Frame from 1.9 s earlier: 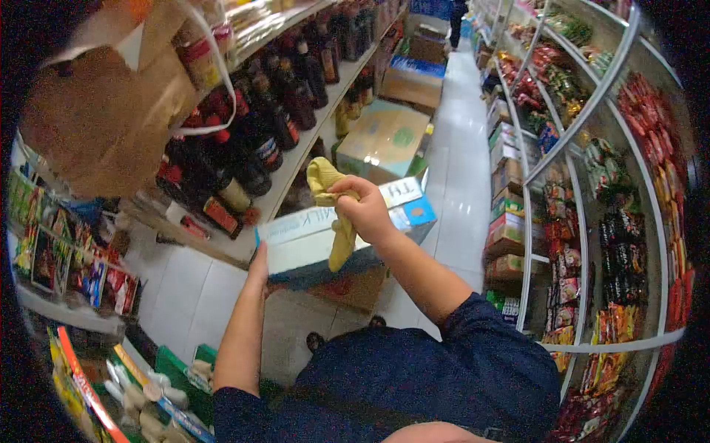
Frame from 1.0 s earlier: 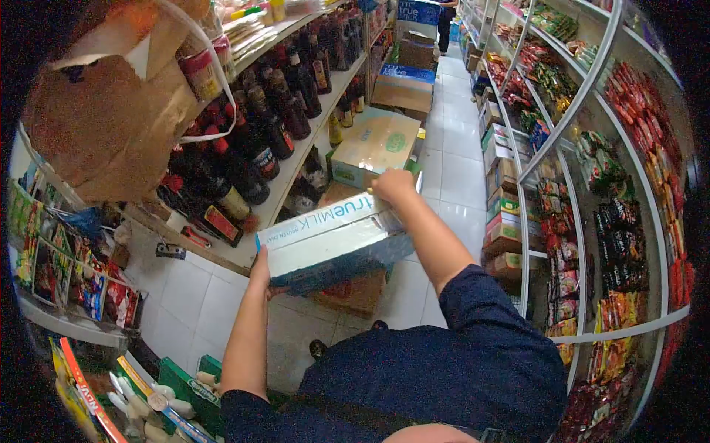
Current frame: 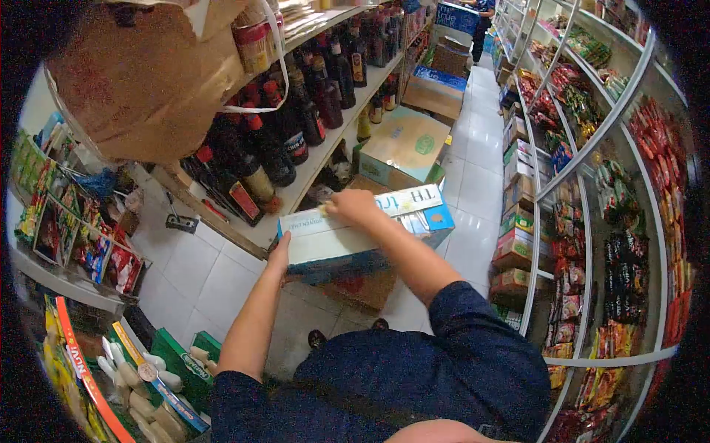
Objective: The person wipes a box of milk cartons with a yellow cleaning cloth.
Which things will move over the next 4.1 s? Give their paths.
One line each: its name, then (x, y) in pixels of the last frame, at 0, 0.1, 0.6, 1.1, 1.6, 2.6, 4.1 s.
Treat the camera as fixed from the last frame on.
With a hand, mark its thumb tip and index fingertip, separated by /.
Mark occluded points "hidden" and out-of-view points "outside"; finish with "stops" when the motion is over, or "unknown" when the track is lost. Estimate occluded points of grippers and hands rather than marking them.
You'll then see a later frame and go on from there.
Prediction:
yellow cleaning cloth: (326, 207) (365, 198) (296, 210) (357, 194) (411, 181) (385, 270) (323, 276)
right hand: (328, 208)/(339, 205) (364, 196)/(376, 196) (294, 212)/(306, 209) (328, 200)/(342, 199) (417, 187)/(416, 187) (389, 262)/(380, 262) (328, 263)/(331, 263)

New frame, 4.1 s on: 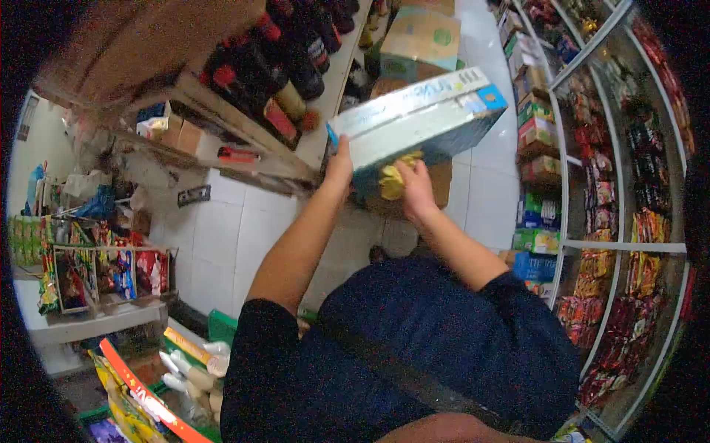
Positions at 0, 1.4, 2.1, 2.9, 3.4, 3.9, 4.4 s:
blue and white TH true milk box: (413, 124) (420, 124) (415, 125) (414, 127) (426, 147) (436, 164) (438, 166)
yellow cleaning cloth: (395, 178) (378, 139) (447, 49) hidden hidden (455, 137) (447, 132)
left hand: (342, 137)/(352, 155) (343, 134)/(360, 140) (336, 142)/(347, 144) (337, 142)/(339, 149) (352, 165)/(341, 168) (373, 198)/(353, 196) (372, 198)/(357, 201)
right hand: (399, 162)/(399, 163) (383, 165)/(379, 148) (460, 61)/(451, 50) (425, 95)/(421, 89) (437, 116)/(436, 107) (455, 153)/(444, 138) (453, 142)/(441, 142)

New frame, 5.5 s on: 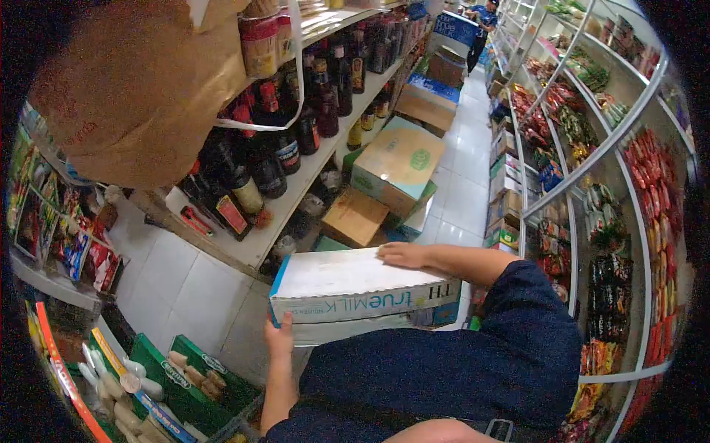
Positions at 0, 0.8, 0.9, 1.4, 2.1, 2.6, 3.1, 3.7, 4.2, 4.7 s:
blue and white TH true milk box: (366, 295) (358, 299) (363, 298) (363, 298) (365, 290) (365, 288) (363, 285) (364, 247) (364, 258) (361, 285)
yellow cleaning cloth: (386, 250) (311, 278) (352, 269) (348, 278) (425, 247) hidden hidden hidden hidden (419, 240)
left hand: (290, 310)/(279, 306) (290, 314)/(278, 309) (289, 314)/(277, 308) (290, 313)/(277, 306) (286, 302)/(277, 298) (284, 299)/(275, 296) (282, 296)/(273, 292) (288, 237)/(282, 244) (288, 251)/(280, 253) (283, 298)/(275, 293)
right hand: (385, 261)/(377, 255) (322, 292)/(308, 284) (360, 281)/(348, 273) (357, 294)/(342, 283) (422, 246)/(412, 253) (451, 273)/(438, 272) unknown

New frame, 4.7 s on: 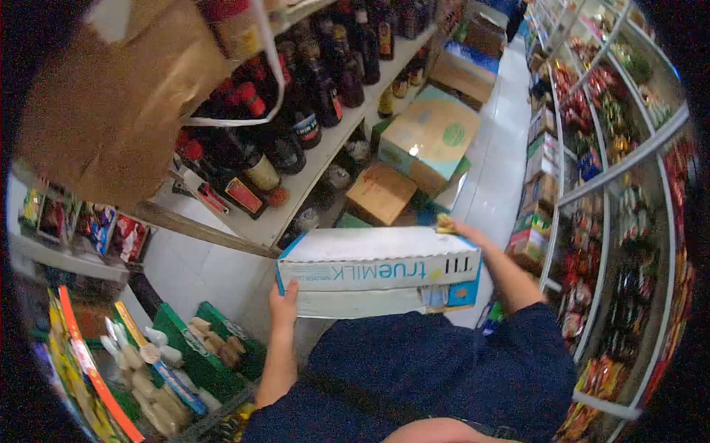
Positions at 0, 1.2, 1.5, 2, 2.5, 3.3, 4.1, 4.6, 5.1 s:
blue and white TH true milk box: (377, 271) (372, 281) (375, 277) (373, 278) (359, 286) (377, 280) (381, 274) (374, 236) (376, 240)
yellow cleaning cloth: (445, 225) (322, 254) (385, 254) (354, 249) (326, 243) (441, 232) (443, 246) (444, 254) (450, 253)
left hand: (294, 281)/(287, 275) (295, 284)/(290, 277) (296, 289)/(289, 282) (294, 282)/(288, 276) (296, 290)/(287, 282) (296, 283)/(285, 273) (297, 285)/(293, 281) (291, 250)/(290, 255) (291, 253)/(289, 253)
right hand: (451, 225)/(438, 225) (320, 279)/(312, 256) (389, 269)/(375, 257) unknown

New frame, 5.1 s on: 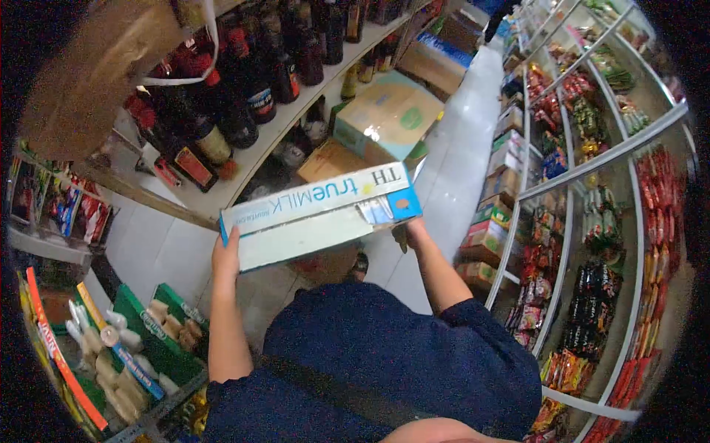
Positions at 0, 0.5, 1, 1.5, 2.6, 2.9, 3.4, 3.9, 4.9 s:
yellow cleaning cloth: (402, 236) (410, 228) (406, 234) hidden hidden hidden (411, 175) (411, 169) hidden
right hand: (399, 208)/(391, 216) (419, 191)/(400, 190) (425, 217)/(409, 207) (410, 180)/(393, 182) (397, 203)/(385, 204) (418, 196)/(405, 190) (417, 185)/(400, 187) (414, 180)/(400, 175) (266, 196)/(271, 194)

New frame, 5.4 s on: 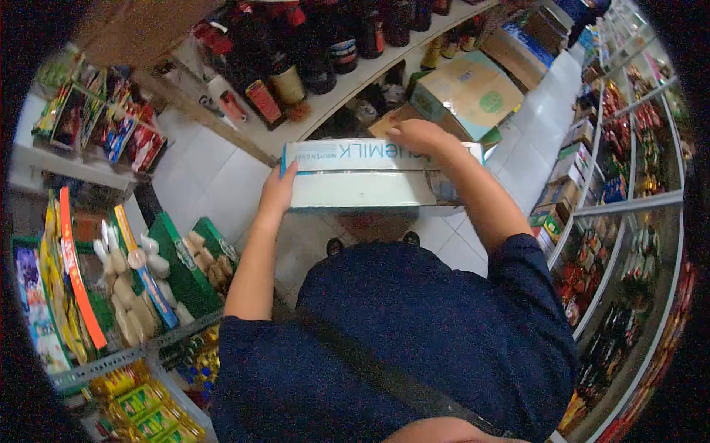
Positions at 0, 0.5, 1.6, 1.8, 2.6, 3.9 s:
yellow cleaning cloth: hidden (348, 179) (437, 221) (446, 225) hidden (377, 191)
right hand: (385, 133)/(399, 139) (348, 217)/(326, 206) (477, 172)/(471, 161) (461, 202)/(445, 207) (482, 164)/(472, 158) (370, 223)/(358, 215)

